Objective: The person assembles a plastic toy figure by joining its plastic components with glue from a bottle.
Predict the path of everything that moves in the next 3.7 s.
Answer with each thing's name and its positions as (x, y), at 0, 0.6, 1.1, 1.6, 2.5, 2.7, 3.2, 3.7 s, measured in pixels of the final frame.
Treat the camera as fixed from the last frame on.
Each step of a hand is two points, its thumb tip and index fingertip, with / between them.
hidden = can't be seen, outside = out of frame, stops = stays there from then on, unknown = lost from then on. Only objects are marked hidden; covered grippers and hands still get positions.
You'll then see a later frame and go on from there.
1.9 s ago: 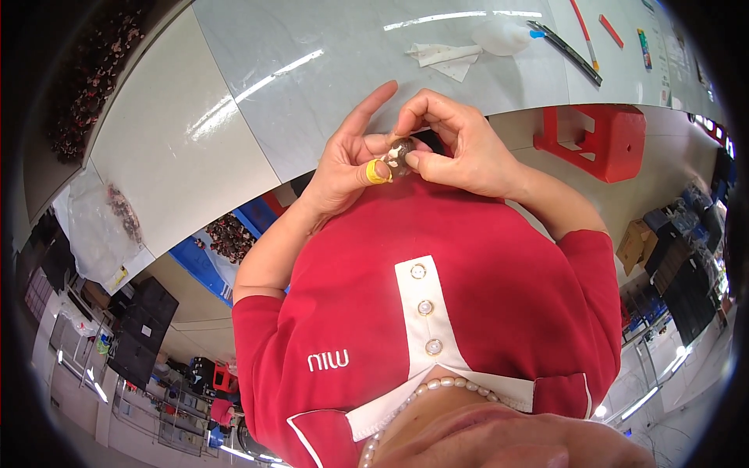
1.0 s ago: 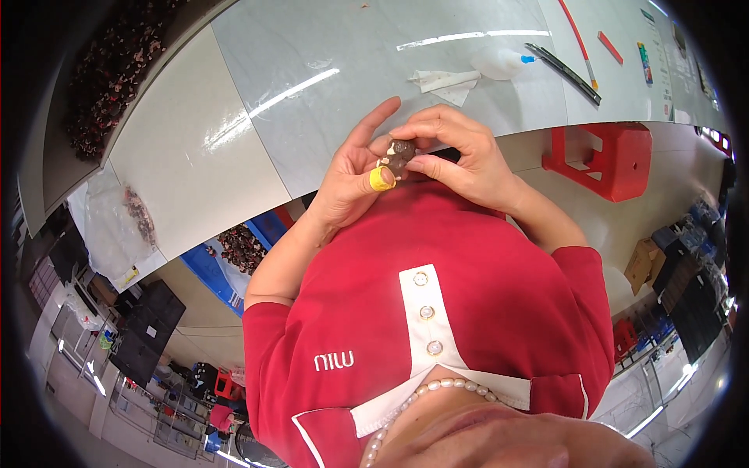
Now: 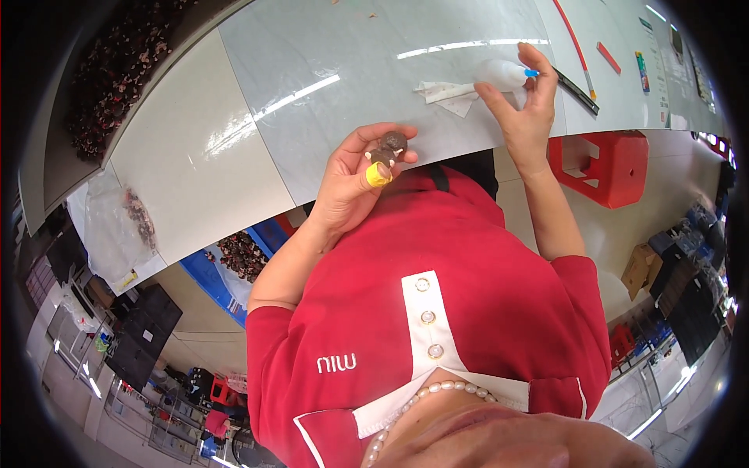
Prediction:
small brown plastic toy figure: (389, 151) (376, 151) (374, 157) (377, 160) (378, 160) (378, 159) (380, 155) (389, 153)
translucent glue bottle with blue nozzle: (501, 76) (483, 130) (473, 166) (467, 168) (463, 168) (464, 168) (494, 68) (488, 48)
left hand: (387, 169)/(395, 126) (383, 175)/(376, 122) (392, 185)/(375, 128) (394, 186)/(374, 132) (395, 188)/(376, 134) (397, 188)/(377, 128) (366, 170)/(394, 129) (364, 161)/(407, 133)
right hand: (479, 84)/(525, 48) (467, 149)/(477, 113) (463, 183)/(471, 142) (459, 181)/(464, 148) (461, 180)/(462, 149) (465, 181)/(463, 149) (487, 82)/(501, 61) (502, 109)/(520, 87)

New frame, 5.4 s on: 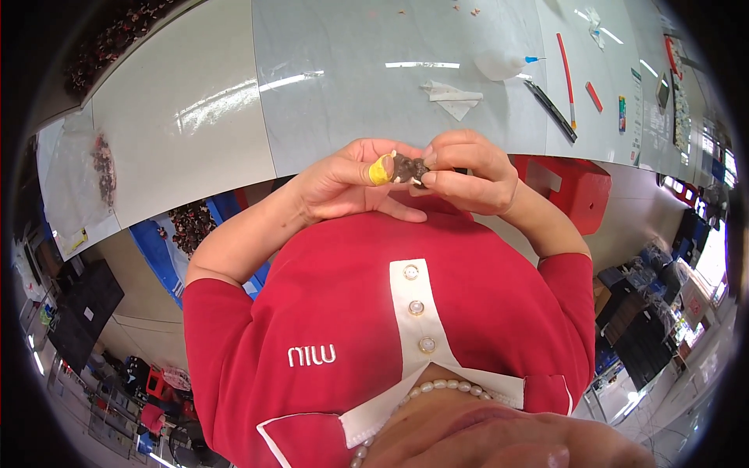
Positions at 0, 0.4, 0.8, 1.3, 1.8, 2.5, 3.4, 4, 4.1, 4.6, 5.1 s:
small brown plastic toy figure: (411, 171) (415, 175) (416, 181) (419, 190) (418, 203) (413, 212) (422, 202) (423, 201) (423, 201) (423, 194) (423, 184)
left hand: (385, 160)/(426, 159) (386, 168)/(428, 162) (389, 172)/(429, 164) (396, 180)/(435, 170) (400, 198)/(435, 181) (394, 214)/(432, 193) (400, 198)/(408, 182) (403, 196)/(401, 185) (404, 204)/(407, 179) (403, 190)/(409, 175) (402, 176)/(408, 166)
right hand: (420, 180)/(428, 176) (428, 185)/(435, 178) (434, 188)/(437, 184) (437, 187)/(443, 192) (436, 196)/(446, 208) (431, 201)/(438, 218) (438, 194)/(452, 213) (437, 194)/(449, 210) (436, 195)/(451, 212) (437, 184)/(451, 206) (435, 180)/(450, 194)

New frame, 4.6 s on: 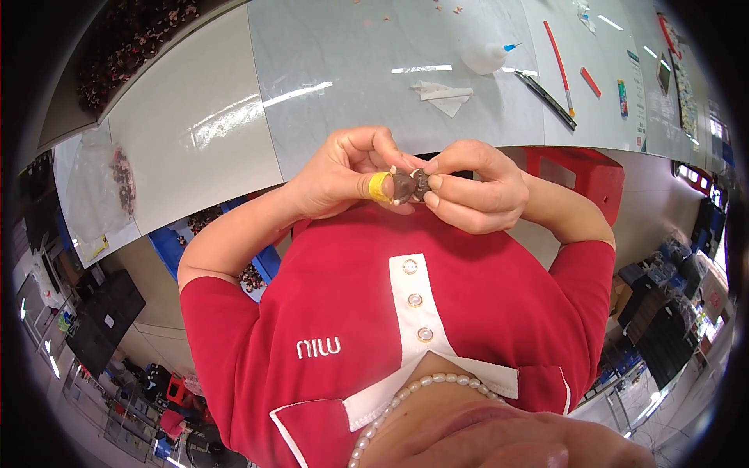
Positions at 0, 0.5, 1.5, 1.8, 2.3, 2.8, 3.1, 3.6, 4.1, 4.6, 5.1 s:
small brown plastic toy figure: (411, 185) (412, 176) (408, 166) (408, 166) (405, 171) (403, 172) (402, 168) (402, 151) (407, 159) (410, 163) (407, 166)
crumpled white tissue: (445, 96) (445, 96) (445, 96) (445, 96) (445, 96) (445, 96) (445, 96) (433, 102) (412, 137) (422, 133) (408, 140)
left hand: (390, 181)/(396, 169) (390, 170)/(397, 161) (386, 158)/(396, 153) (387, 158)/(396, 153) (384, 162)/(396, 157) (379, 165)/(397, 154) (380, 163)/(398, 150) (376, 139)/(409, 120) (384, 148)/(416, 130) (401, 174)/(406, 108) (413, 185)/(393, 96)
right hand: (427, 176)/(437, 195) (426, 173)/(436, 183) (429, 168)/(433, 171) (430, 168)/(433, 173) (423, 175)/(429, 178) (421, 173)/(426, 178) (415, 182)/(428, 176) (447, 112)/(442, 103) (439, 140)/(425, 140) (441, 141)/(434, 137) (427, 157)/(424, 147)

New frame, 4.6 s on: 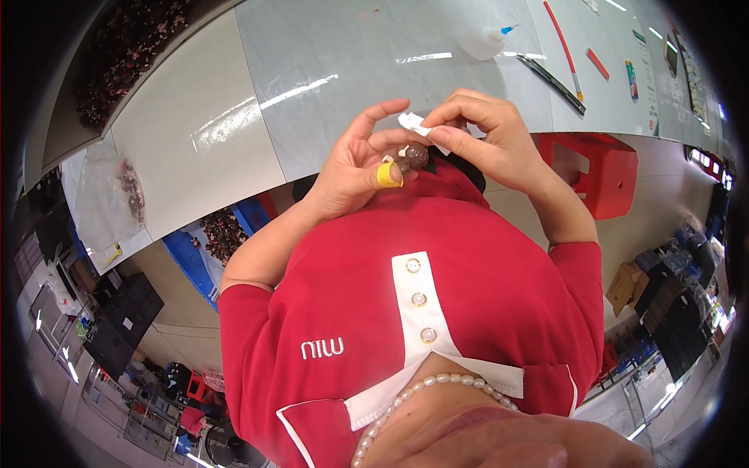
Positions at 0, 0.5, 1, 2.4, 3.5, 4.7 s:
small brown plastic toy figure: (410, 158) (406, 162) (398, 134) (411, 141) (416, 151) (412, 157)
crumpled white tissue: (419, 126) (404, 135) (408, 116) (435, 76) stops
left hand: (399, 171)/(403, 101) (413, 180)/(387, 89) (384, 136)/(394, 92) (380, 136)/(401, 117) (391, 148)/(414, 139) (411, 172)/(423, 137)
right hand: (440, 134)/(432, 129) (426, 151)/(423, 141) (425, 128)/(418, 118) (414, 164)/(423, 139) (422, 168)/(428, 149) (429, 168)/(432, 144)

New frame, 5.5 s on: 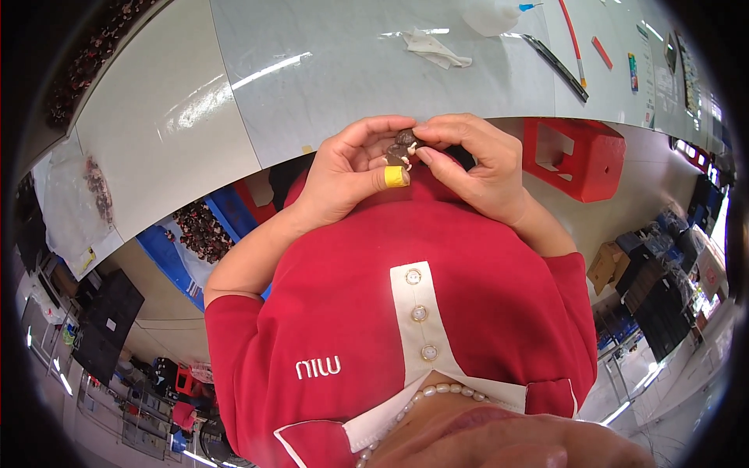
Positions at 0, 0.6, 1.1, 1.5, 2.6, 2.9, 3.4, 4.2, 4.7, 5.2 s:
small brown plastic toy figure: (401, 149) (391, 149) (390, 153) (388, 152) (396, 138) (399, 139) (401, 149) (402, 156) (406, 170) (406, 172)
left hand: (405, 172)/(409, 119) (396, 170)/(400, 124) (394, 171)/(396, 131) (395, 175)/(393, 129) (374, 133)/(411, 125) (376, 130)/(414, 123) (389, 143)/(416, 136) (391, 140)/(418, 139) (400, 157)/(417, 162) (405, 159)/(417, 166)
right hand: (427, 149)/(425, 129) (415, 147)/(412, 131) (409, 149)/(405, 138) (416, 146)/(408, 135) (402, 157)/(412, 126) (410, 155)/(414, 135) (418, 156)/(413, 144) (416, 164)/(414, 150) (425, 175)/(418, 163) (423, 182)/(421, 165)

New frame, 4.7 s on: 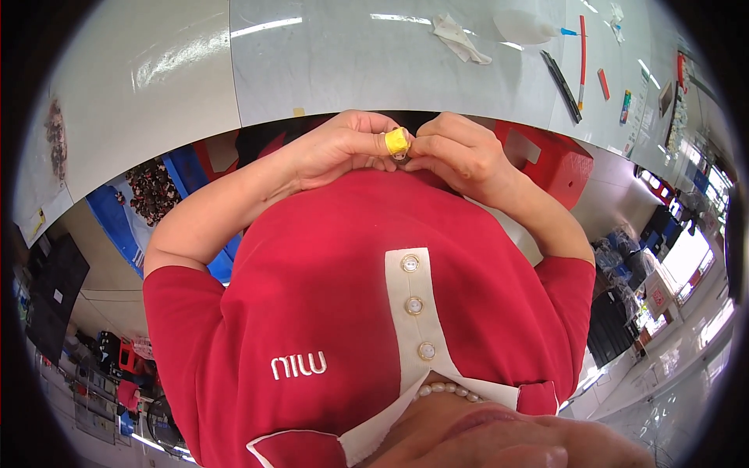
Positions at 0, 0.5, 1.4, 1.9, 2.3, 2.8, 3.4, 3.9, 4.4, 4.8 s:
left hand: (401, 138)/(414, 147) (405, 141)/(412, 151) (405, 132)/(418, 138) (406, 135)/(411, 148) (405, 136)/(410, 148) (397, 139)/(416, 137) (404, 164)/(422, 138) (401, 155)/(421, 138) (397, 163)/(416, 145) (395, 156)/(411, 142)
right hand: (418, 160)/(418, 147) (414, 167)/(419, 150) (415, 154)/(430, 136) (412, 160)/(413, 138) (409, 161)/(418, 144) (420, 152)/(447, 130) (419, 160)/(407, 123) (417, 157)/(402, 125) (413, 164)/(400, 133) (410, 159)/(398, 129)

